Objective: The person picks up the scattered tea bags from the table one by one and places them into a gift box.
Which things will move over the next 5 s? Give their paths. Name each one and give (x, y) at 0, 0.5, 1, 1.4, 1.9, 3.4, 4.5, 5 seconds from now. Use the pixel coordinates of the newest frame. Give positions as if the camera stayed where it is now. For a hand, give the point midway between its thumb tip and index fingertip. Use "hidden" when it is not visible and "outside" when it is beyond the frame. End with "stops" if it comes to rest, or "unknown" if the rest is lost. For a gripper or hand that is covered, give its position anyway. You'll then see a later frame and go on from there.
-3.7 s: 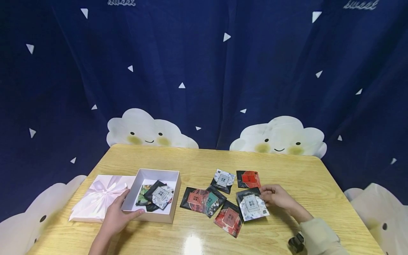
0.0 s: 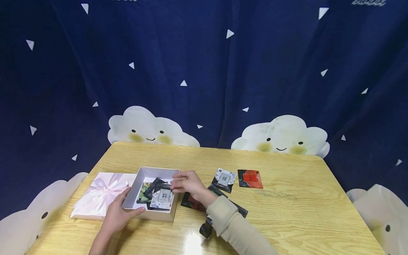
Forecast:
bright red and black tea bag: (251, 178) (251, 178) (251, 178) (251, 178) (251, 178) (252, 178) (253, 174) (248, 170)
right hand: (175, 180) (186, 179) (205, 174) (219, 172) (236, 167) (257, 177) (263, 170) (259, 165)

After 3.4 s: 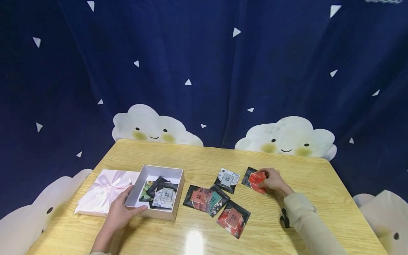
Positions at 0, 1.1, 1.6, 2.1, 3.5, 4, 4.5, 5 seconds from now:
bright red and black tea bag: (255, 180) (256, 176) (252, 171) (243, 167) (209, 164) (191, 169) (171, 180) (161, 194)
right hand: (260, 178) (267, 171) (262, 167) (254, 163) (220, 160) (202, 166) (182, 176) (178, 180)

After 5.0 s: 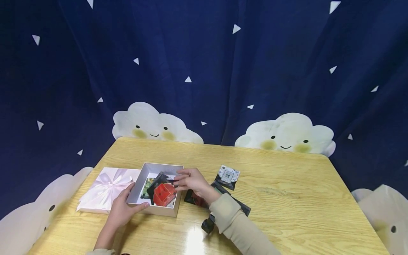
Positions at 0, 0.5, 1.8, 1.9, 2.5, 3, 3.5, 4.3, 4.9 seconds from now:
white and black tea bag: (228, 177) (228, 177) (227, 177) (227, 177) (228, 176) (230, 173) (231, 170) (218, 164) (197, 162)
right hand: (179, 177) (191, 175) (233, 172) (234, 172) (236, 176) (242, 170) (245, 167) (232, 161) (212, 158)

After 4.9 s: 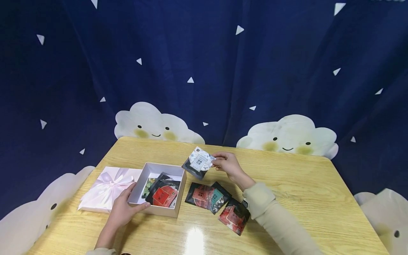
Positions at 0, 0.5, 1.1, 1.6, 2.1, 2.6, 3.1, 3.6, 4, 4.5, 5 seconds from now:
white and black tea bag: (198, 163) (183, 168) (163, 181) (152, 194) stops
right hand: (213, 159) (197, 163) (177, 174) (183, 171) (195, 174) (208, 179) (223, 187) (234, 198) (240, 207) (242, 211) (248, 208)

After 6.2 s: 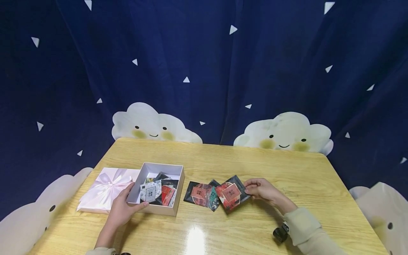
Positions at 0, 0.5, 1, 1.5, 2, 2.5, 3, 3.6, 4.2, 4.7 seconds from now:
pinkish-red and black tea bag: (232, 193) (221, 185) (207, 177) (189, 173) (169, 174) (157, 180) (153, 191) stops
right hand: (245, 189) (235, 183) (222, 175) (203, 171) (184, 172) (171, 175) (179, 175) (196, 175) (210, 178) (217, 186)

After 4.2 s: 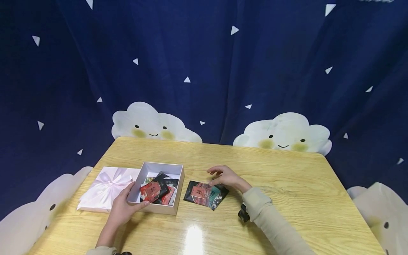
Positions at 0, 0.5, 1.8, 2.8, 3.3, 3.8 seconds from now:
green and black tea bag: (217, 196) (217, 194) (216, 192) (223, 185) (223, 178) (214, 174)
right hand: (210, 177) (217, 185) (223, 184) (232, 177) (234, 171) (226, 167)

